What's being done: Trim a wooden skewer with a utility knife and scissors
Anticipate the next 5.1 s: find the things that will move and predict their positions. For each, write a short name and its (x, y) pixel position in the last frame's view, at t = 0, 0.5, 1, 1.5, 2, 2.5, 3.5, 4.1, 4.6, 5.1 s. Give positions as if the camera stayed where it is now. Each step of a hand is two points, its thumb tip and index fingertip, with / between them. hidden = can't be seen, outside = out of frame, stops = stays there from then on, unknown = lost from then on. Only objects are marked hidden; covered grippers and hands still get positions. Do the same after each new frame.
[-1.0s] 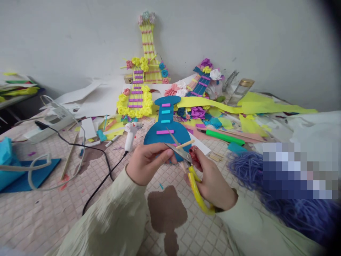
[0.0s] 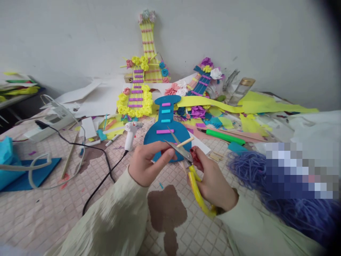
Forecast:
scissors with red and yellow handles: (191, 164) (190, 165) (191, 165) (191, 165) (191, 167) (191, 167) (191, 167) (192, 164) (191, 165) (196, 186)
short wooden skewer: (180, 145) (180, 147) (179, 147) (181, 148) (182, 149) (181, 149) (180, 146) (179, 144) (150, 123) (159, 126)
left hand: (173, 153)/(178, 158) (173, 155)/(180, 154) (172, 152)/(177, 156) (172, 155)/(179, 153) (173, 155)/(178, 165) (174, 156)/(178, 162) (172, 154)/(178, 154) (171, 150)/(176, 154) (147, 132)/(153, 132) (153, 133)/(157, 131)
right hand: (185, 174)/(187, 157) (182, 173)/(185, 156) (183, 173)/(187, 155) (182, 173)/(187, 158) (185, 176)/(188, 160) (182, 175)/(186, 160) (184, 178)/(187, 163) (184, 174)/(187, 153) (186, 177)/(188, 156) (203, 193)/(198, 179)

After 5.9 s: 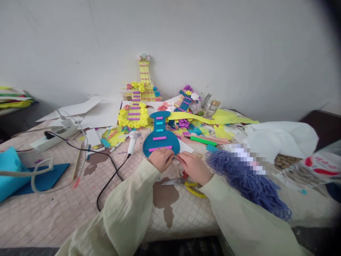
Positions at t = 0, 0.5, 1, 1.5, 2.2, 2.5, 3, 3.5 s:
short wooden skewer: (175, 156) (175, 156) (176, 162) (174, 161) (165, 157) (165, 157) hidden hidden
left hand: (173, 156)/(174, 157) (173, 161)/(171, 158) (175, 166)/(174, 161) (175, 169)/(173, 164) (165, 162)/(164, 156) (166, 164)/(165, 159) (161, 171)/(161, 167) (163, 167)/(162, 162)
right hand: (177, 158)/(176, 160) (175, 159)/(177, 159) (176, 166)/(177, 162) (174, 166)/(174, 164) (168, 161)/(168, 159) (166, 162)/(166, 157) unknown

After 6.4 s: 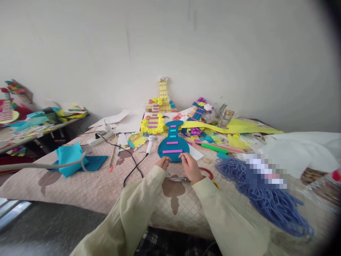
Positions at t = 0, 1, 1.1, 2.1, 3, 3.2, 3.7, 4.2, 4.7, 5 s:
short wooden skewer: hidden hidden hidden (166, 152) (175, 145) (176, 146) (175, 147) (175, 149) stops
green utility knife: (213, 148) (213, 148) (213, 148) (218, 131) (194, 147) (192, 151) (189, 155) stops
right hand: (178, 159)/(178, 156) (213, 162)/(215, 167) (216, 165)/(219, 173) (215, 135)/(218, 132) (190, 148)/(191, 150) (188, 152)/(189, 152) (185, 157)/(185, 152) (185, 159)/(186, 153) stops

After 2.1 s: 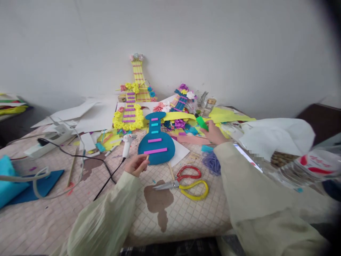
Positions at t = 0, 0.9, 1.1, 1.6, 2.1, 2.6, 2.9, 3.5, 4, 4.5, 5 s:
short wooden skewer: (147, 158) (157, 148) (158, 148) (158, 150) (158, 153) (160, 154) (160, 153) (161, 153) (161, 153) (159, 154) (161, 156)
green utility knife: (202, 124) (179, 146) (177, 151) (175, 157) (175, 158) (175, 160) (176, 159) (176, 159) (176, 159) (181, 155) (177, 162)
left hand: (149, 162)/(148, 158) (158, 145)/(160, 147) (159, 147)/(161, 150) (158, 149)/(161, 155) (158, 153)/(162, 157) (160, 155)/(163, 157) (160, 156)/(163, 157) (160, 157)/(164, 157) (159, 155)/(164, 157) (158, 156)/(163, 159) (161, 157)/(164, 160)
right hand: (200, 128)/(202, 125) (175, 148)/(177, 149) (173, 154)/(175, 152) (171, 161)/(170, 153) (170, 164)/(171, 155) (170, 164)/(173, 159) (171, 164)/(173, 156) (171, 162)/(174, 155) (171, 160)/(175, 154) (174, 158)/(179, 156) (169, 165)/(177, 163)

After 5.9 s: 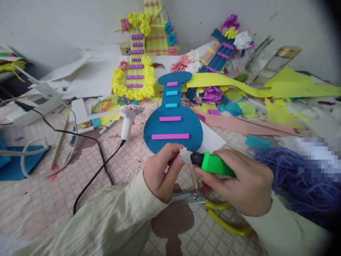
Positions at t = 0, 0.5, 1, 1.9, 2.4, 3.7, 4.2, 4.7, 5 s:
short wooden skewer: (183, 149) (178, 150) (180, 154) (187, 159) (187, 159) (189, 161) (190, 172) outside (173, 150)
green utility knife: (211, 164) (226, 148) (212, 171) (213, 171) (213, 173) (215, 172) (220, 179) (269, 128) (216, 140)
left hand: (183, 159)/(188, 156) (177, 155)/(183, 161) (178, 156)/(186, 166) (185, 161)/(193, 170) (184, 162)/(192, 170) (186, 164)/(194, 171) (190, 177)/(198, 182) (190, 223)/(191, 230) (172, 152)/(182, 163)
right hand: (198, 167)/(213, 164) (211, 153)/(225, 154) (197, 179)/(209, 170) (198, 180)/(210, 171) (199, 181)/(210, 172) (200, 180)/(212, 174) (202, 190)/(214, 179) (240, 138)/(250, 148) (202, 146)/(218, 156)

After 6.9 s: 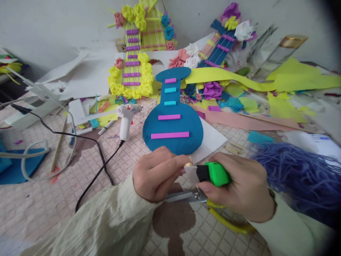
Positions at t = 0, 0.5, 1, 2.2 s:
short wooden skewer: (188, 165) (185, 186) (189, 170) (185, 160)
green utility knife: (214, 174) (244, 133) (222, 179) (220, 176)
left hand: (182, 170)/(194, 167) (192, 197)/(203, 210) (190, 176)/(200, 184) (189, 167)/(194, 172)
right hand: (197, 182)/(209, 171) (223, 140)/(240, 155) (205, 193)/(217, 180) (204, 190)/(213, 173)

